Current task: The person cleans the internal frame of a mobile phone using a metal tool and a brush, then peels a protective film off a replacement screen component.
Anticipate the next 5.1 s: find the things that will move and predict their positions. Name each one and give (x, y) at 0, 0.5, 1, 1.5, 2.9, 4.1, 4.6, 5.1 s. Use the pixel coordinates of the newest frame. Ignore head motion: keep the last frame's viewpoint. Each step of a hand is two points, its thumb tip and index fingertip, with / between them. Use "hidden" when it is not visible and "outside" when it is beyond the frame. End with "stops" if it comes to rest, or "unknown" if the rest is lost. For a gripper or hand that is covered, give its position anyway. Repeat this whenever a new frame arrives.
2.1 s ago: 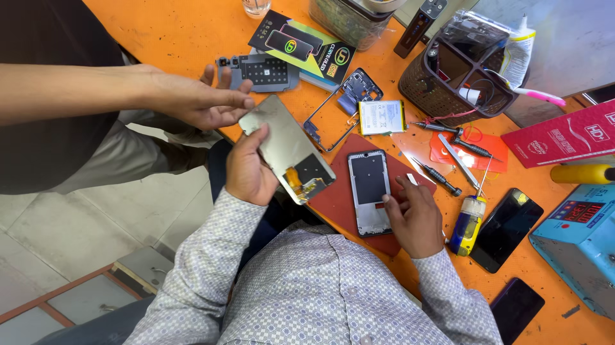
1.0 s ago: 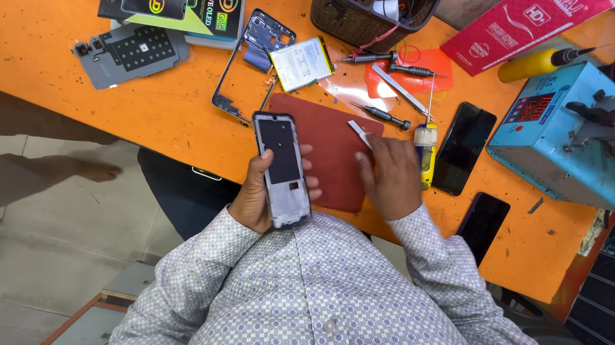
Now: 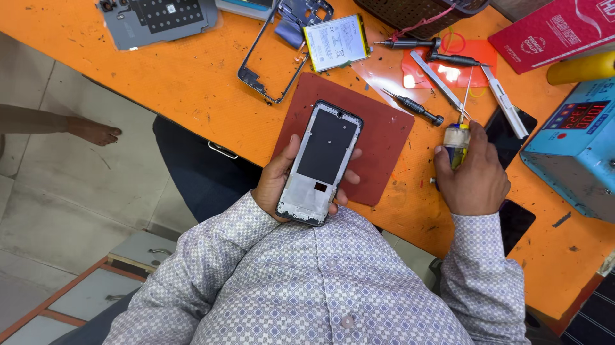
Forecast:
silver and black phone inner frame: (320, 163) (317, 173) (316, 174) (313, 172) (308, 172) stops
metal tweezers: (438, 82) (418, 71) (440, 105) (401, 154) (354, 143) (360, 140) (342, 154) (322, 178)
left hand: (291, 132)/(347, 138) (293, 144)/(344, 159) (296, 146)/(340, 156) (292, 149)/(332, 157) (289, 150)/(327, 155) (287, 151)/(327, 163) (287, 151)/(323, 165) (288, 152)/(318, 169)
right hand: (440, 150)/(475, 124) (430, 82)/(436, 75) (430, 104)/(442, 96) (382, 144)/(387, 137) (335, 138)/(343, 137) (342, 132)/(351, 132) (330, 141)/(339, 142) (314, 164)/(323, 164)

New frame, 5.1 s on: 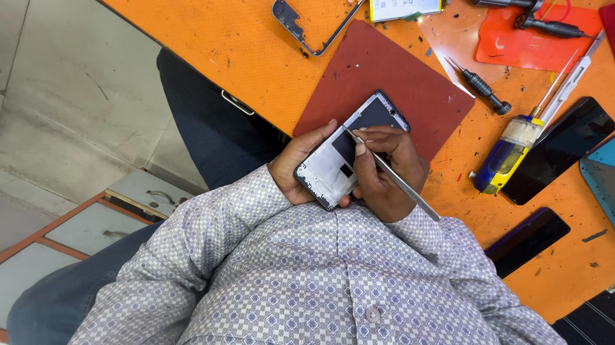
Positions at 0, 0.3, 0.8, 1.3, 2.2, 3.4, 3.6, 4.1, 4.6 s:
metal tweezers: (392, 173) (384, 185) (379, 202) (370, 205) (381, 193) (386, 186) (384, 186) (393, 176) (383, 186)
right hand: (363, 141)/(374, 143) (350, 154)/(361, 155) (327, 178)/(346, 177) (316, 188)/(332, 184) (328, 175)/(344, 173) (341, 166)/(357, 165) (339, 165)/(356, 163) (347, 153)/(363, 153) (342, 161)/(359, 160)

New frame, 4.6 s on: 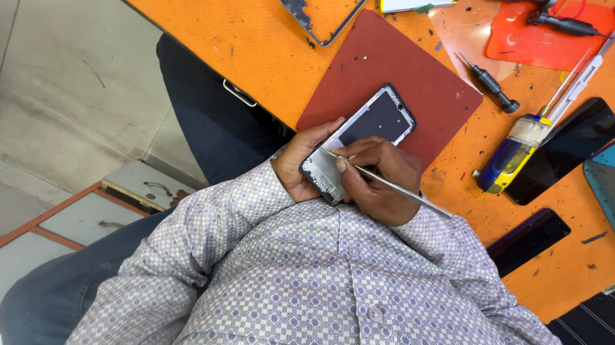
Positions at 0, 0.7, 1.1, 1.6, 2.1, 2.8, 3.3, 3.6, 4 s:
metal tweezers: (388, 184) (426, 149) (429, 139) (441, 122) (441, 126) (456, 119) (466, 57) (462, 65) (471, 63)
left hand: (339, 117)/(366, 136) (335, 118)/(369, 136) (336, 117)/(373, 134) (333, 115)/(380, 128) stops
right hand: (347, 157)/(365, 157) (374, 131)/(387, 133) (386, 107)/(403, 110) (395, 96)/(411, 101) (400, 96)/(414, 103) (399, 100)/(414, 102) (396, 71)/(415, 73) (388, 87)/(406, 84) (398, 80)/(412, 76)

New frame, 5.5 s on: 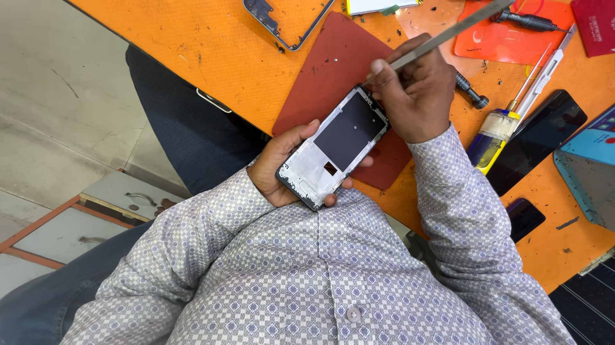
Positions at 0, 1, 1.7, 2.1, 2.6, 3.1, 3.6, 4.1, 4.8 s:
silver and black phone inner frame: (333, 148) (332, 148) (333, 149) (334, 148) (340, 159) (343, 166) (339, 167) (340, 183) (331, 136)
metal tweezers: (440, 39) (435, 64) (445, 56) (454, 58) (375, 97) (379, 107) (386, 147) (383, 121) (362, 123)
left hand: (312, 119)/(358, 126) (311, 119)/(356, 126) (313, 120)/(358, 128) (313, 122)/(357, 129) (323, 133)/(361, 139) (331, 141)/(365, 152) (327, 136)/(366, 156) (334, 141)/(371, 172) (330, 142)/(338, 137)
right hand: (376, 60)/(393, 61) (371, 75)/(382, 78) (376, 70)/(389, 71) (389, 73)/(399, 76) (390, 103)/(391, 93) (403, 118)/(382, 98) (403, 113)/(402, 102) (369, 139)/(392, 126) (363, 127)/(384, 132)

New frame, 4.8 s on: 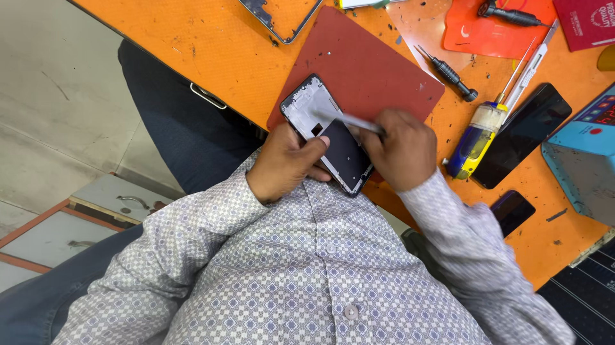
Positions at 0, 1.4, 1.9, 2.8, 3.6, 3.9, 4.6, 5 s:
silver and black phone inner frame: (327, 135) (324, 125) (325, 124) (327, 127) (328, 131) (328, 130) (322, 127) (318, 123)
metal tweezers: (357, 122) (429, 115) (422, 101) (396, 40) (435, 104) (382, 149) (444, 150) (413, 188)
left hand: (326, 141)/(334, 136) (328, 131)/(319, 108) (329, 131)/(321, 104) (330, 132)/(324, 107) (331, 135)/(323, 109) (330, 134)/(323, 109) (326, 131)/(315, 101) (323, 129)/(310, 108)
right hand: (359, 126)/(379, 131) (386, 130)/(387, 132) (379, 113)/(385, 109) (350, 52)/(363, 45) (403, 113)/(402, 109) (372, 154)/(382, 158) (415, 149)/(404, 146) (389, 177)/(396, 174)

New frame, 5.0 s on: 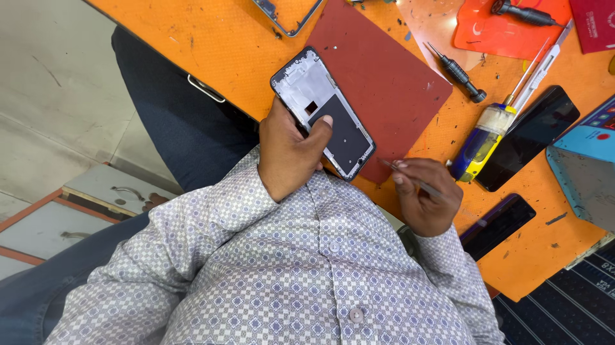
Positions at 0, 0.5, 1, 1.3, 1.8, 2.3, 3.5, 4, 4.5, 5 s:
silver and black phone inner frame: (323, 114) (323, 111) (322, 112) (322, 111) (322, 111) (321, 112) (310, 116) (299, 126) (324, 145) (344, 160)
metal tweezers: (419, 183) (396, 193) (396, 196) (394, 193) (391, 187) (395, 185) (408, 161) (391, 178) (391, 151) (402, 132)
left hand: (328, 120)/(315, 97) (328, 117)/(315, 94) (326, 117)/(314, 92) (325, 117)/(312, 93) (326, 117)/(314, 93) (325, 117)/(312, 89) (311, 118)/(327, 92) (294, 116)/(333, 88) (275, 116)/(351, 116) (305, 150)/(372, 137)
right hand: (394, 171)/(401, 168) (379, 170)/(389, 171) (378, 167)/(386, 173) (377, 170)/(384, 170) (374, 156)/(381, 161) (375, 156)/(385, 165) (380, 169)/(380, 145) (364, 183)/(371, 165) (361, 147)/(362, 150) (368, 144)/(375, 144)

